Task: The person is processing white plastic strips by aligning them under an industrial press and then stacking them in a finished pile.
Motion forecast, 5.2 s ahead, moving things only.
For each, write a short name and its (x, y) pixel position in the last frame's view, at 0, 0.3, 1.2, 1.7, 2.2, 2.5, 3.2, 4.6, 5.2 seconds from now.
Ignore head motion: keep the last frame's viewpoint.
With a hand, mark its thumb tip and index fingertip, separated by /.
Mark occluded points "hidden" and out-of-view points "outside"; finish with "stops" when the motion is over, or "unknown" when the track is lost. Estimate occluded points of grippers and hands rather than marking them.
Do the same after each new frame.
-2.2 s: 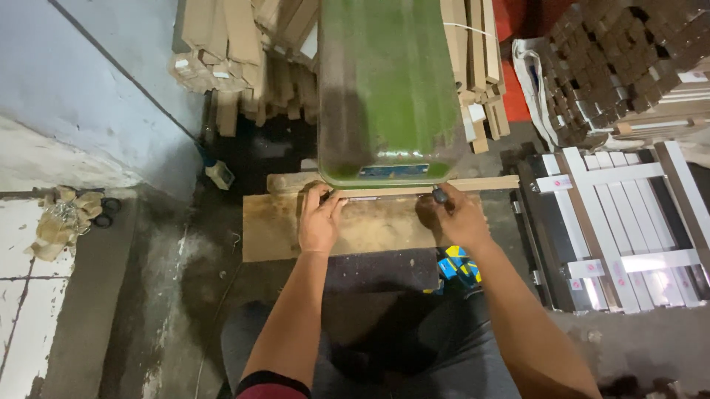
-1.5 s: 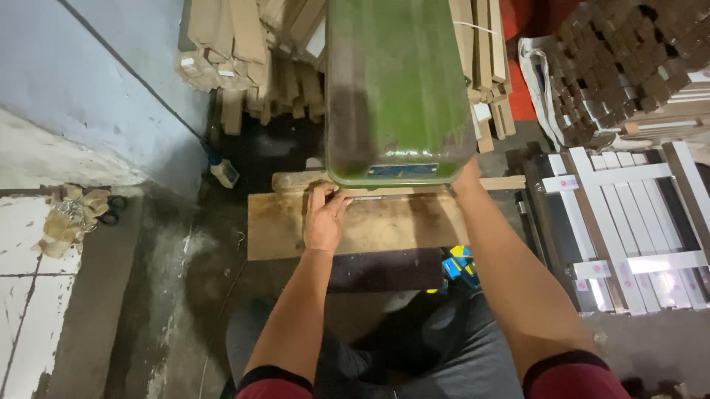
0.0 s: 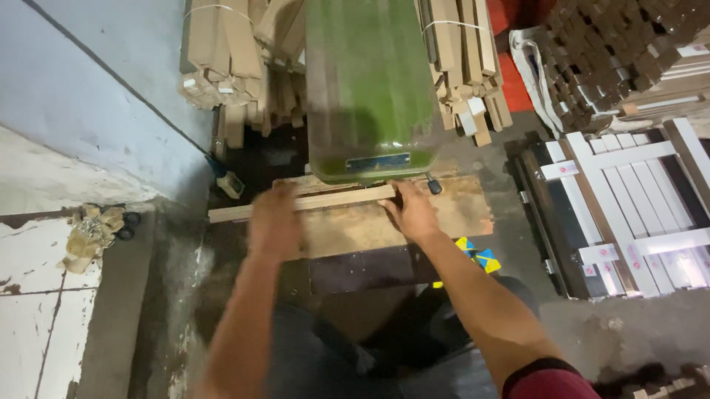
tan wood-grain strip: (304, 203) (304, 204) (305, 204) (304, 204) (304, 200) (304, 197) (305, 198) outside outside
press feed handle with black knobs: (434, 185) (434, 185) (433, 182) (442, 167) (428, 180) (428, 182) (442, 182) hidden hidden
left hand: (299, 206)/(293, 188) (360, 210)/(351, 189) (358, 205)/(351, 189) (354, 202)/(350, 188) (354, 203)/(353, 190) (356, 201)/(353, 192) (354, 201)/(352, 192) (512, 362)/(533, 350) (395, 298)/(403, 288)
right hand: (384, 205)/(390, 184) (385, 203)/(392, 184) (422, 184)/(425, 184) (424, 166)/(427, 168) (435, 188)/(427, 187) (434, 188)/(427, 185) (437, 155)/(443, 153) (561, 387)/(563, 366) outside

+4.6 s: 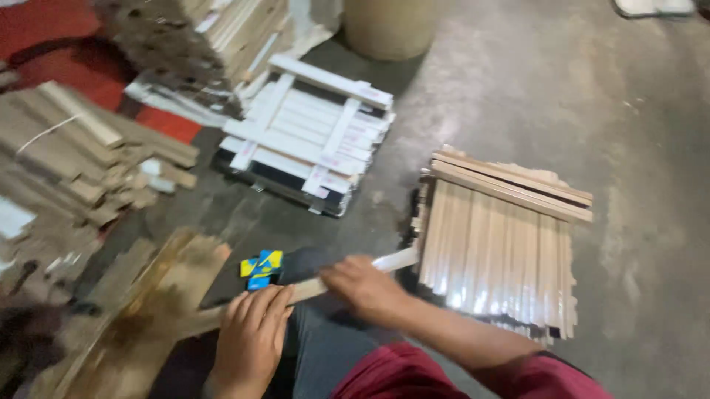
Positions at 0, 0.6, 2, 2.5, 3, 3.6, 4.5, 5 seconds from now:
tan wood-grain strip: (305, 289) (541, 203) (485, 157) (485, 157) (485, 157) (485, 157) hidden hidden
white strip with red logo: (331, 81) (331, 81) (344, 56) (343, 63) (269, 156) (214, 272) (141, 290) (131, 285)
left hand: (288, 311)/(289, 289) (261, 330)/(260, 316) unknown
right hand: (331, 287)/(323, 272) (550, 225)/(538, 210) (396, 74)/(410, 84) (388, 92)/(392, 100) (272, 211)/(270, 215) (188, 386)/(191, 372) (171, 226)/(180, 216) (177, 210)/(183, 205)

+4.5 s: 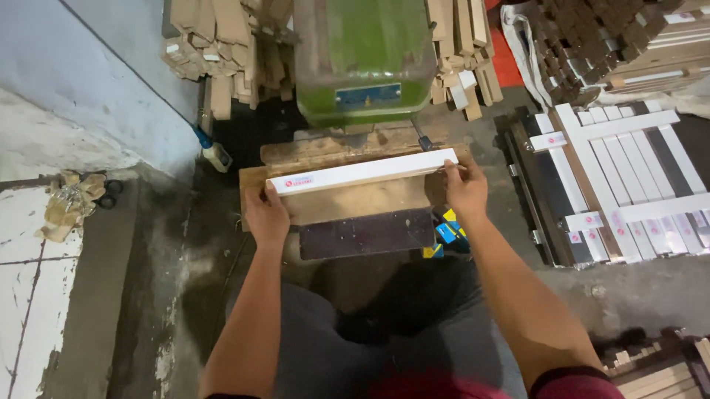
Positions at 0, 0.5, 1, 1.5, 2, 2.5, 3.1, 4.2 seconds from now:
white strip with red logo: (363, 172) (357, 157) stops
press feed handle with black knobs: (425, 142) (425, 142) (425, 142) (425, 142) (425, 142) (425, 142) (425, 142) (448, 112)
left hand: (267, 185)/(266, 192) (272, 174)/(264, 174) (270, 173)/(261, 170) (274, 173)/(266, 166) (271, 172)/(264, 165) (295, 173)/(285, 169) (344, 168)/(344, 161) (341, 171)/(342, 162)
right hand: (447, 162)/(455, 160) (448, 151)/(450, 151) (449, 151)/(447, 152) (452, 152)/(448, 152) (450, 152)/(446, 153) (452, 154)/(451, 149) (453, 154)/(449, 149) (410, 36)/(406, 31)

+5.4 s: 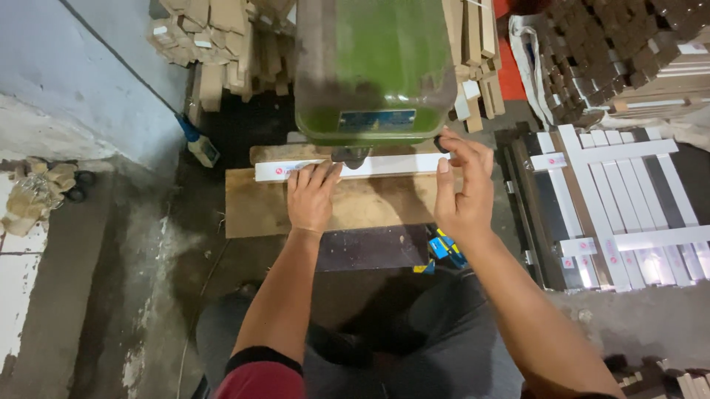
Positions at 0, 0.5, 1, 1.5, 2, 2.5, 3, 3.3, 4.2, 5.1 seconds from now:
white strip with red logo: (354, 167) (357, 167) (354, 168) (355, 167) (385, 169) (397, 164) stops
press feed handle with black knobs: (443, 143) (446, 123) (449, 124) (432, 161) (432, 161) (432, 161) (432, 161) (432, 161) (429, 161) (443, 140)
left hand: (331, 180)/(339, 167) (324, 179)/(338, 170) (327, 180)/(339, 169) (286, 177)/(273, 171) (289, 179)/(283, 179) (306, 173)/(303, 173) (309, 175)/(294, 166) (349, 186)/(340, 167) (343, 189)/(340, 169) (347, 195)/(350, 171)
right hand: (446, 159)/(441, 142) (468, 83)/(466, 72) (444, 88)/(435, 80) (452, 167)/(453, 173) (475, 167)/(476, 167) (490, 167)/(491, 166) (494, 166)/(494, 165) (463, 153)/(451, 163) (450, 42)/(443, 29) (444, 158)/(443, 132)

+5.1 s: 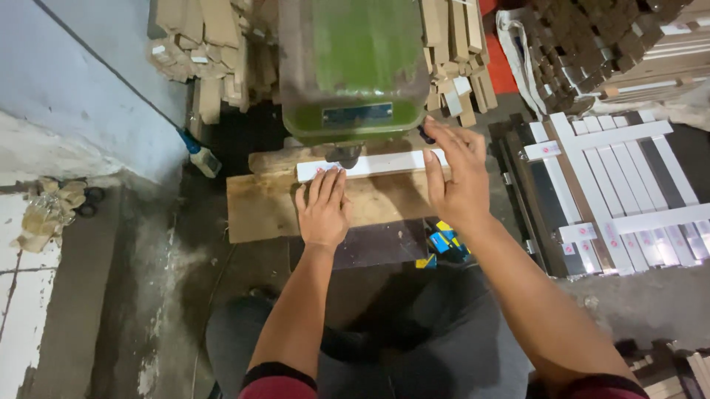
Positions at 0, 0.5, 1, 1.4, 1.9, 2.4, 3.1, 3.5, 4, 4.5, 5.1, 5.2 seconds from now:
white strip with red logo: (388, 163) (391, 164) (390, 163) (392, 163) (427, 161) stops
press feed handle with black knobs: (427, 134) (410, 156) (415, 157) (414, 157) (414, 157) (414, 157) (409, 157) (439, 133) (439, 105) (429, 137) (404, 148) (408, 155)
left hand: (342, 196)/(344, 172) (345, 199)/(344, 173) (342, 195)/(344, 171) (305, 178)/(294, 171) (333, 179)/(333, 180) (338, 173)/(336, 175) stops
right hand: (428, 151)/(425, 126) (437, 58)/(433, 59) (428, 145)/(427, 142) (487, 153)/(490, 162) (516, 158)/(514, 158) (513, 156)/(516, 155) (413, 155)/(406, 165) (406, 71)/(406, 72) (446, 100)/(432, 82) (431, 150)/(426, 135) (436, 72)/(436, 66) (435, 51)/(435, 57)

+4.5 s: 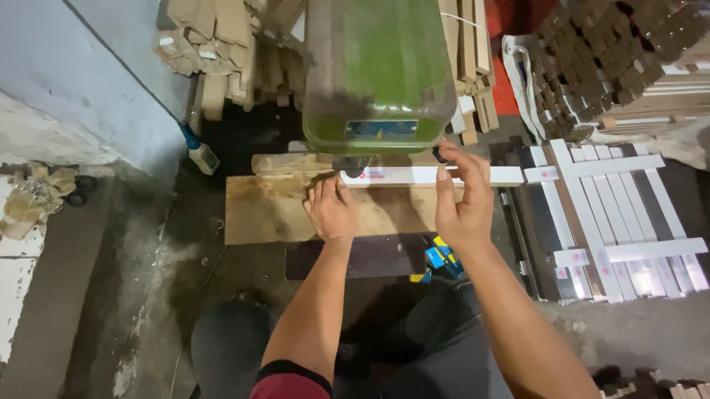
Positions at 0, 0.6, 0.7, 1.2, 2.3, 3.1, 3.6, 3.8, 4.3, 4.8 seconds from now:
white strip with red logo: (430, 175) (433, 174) (433, 175) (434, 174) (318, 186) (310, 176) stops
press feed handle with black knobs: (440, 153) (417, 162) (420, 169) (433, 142) (425, 169) (425, 169) (414, 162) (414, 163) (415, 165) (441, 151)
left hand: (340, 181)/(339, 180) (340, 180)/(338, 183) (339, 180)/(338, 183) (341, 181)/(339, 182) (218, 199)/(218, 199) (248, 181)/(236, 174) (340, 199)/(340, 177) stops
right hand: (445, 167)/(441, 151) (459, 90)/(459, 84) (460, 70)/(459, 75) (421, 139)/(422, 135) (419, 182)/(419, 184) (425, 170)/(422, 183) (418, 159)/(420, 164) (425, 101)/(425, 94) (454, 107)/(451, 87) (443, 167)/(442, 151)

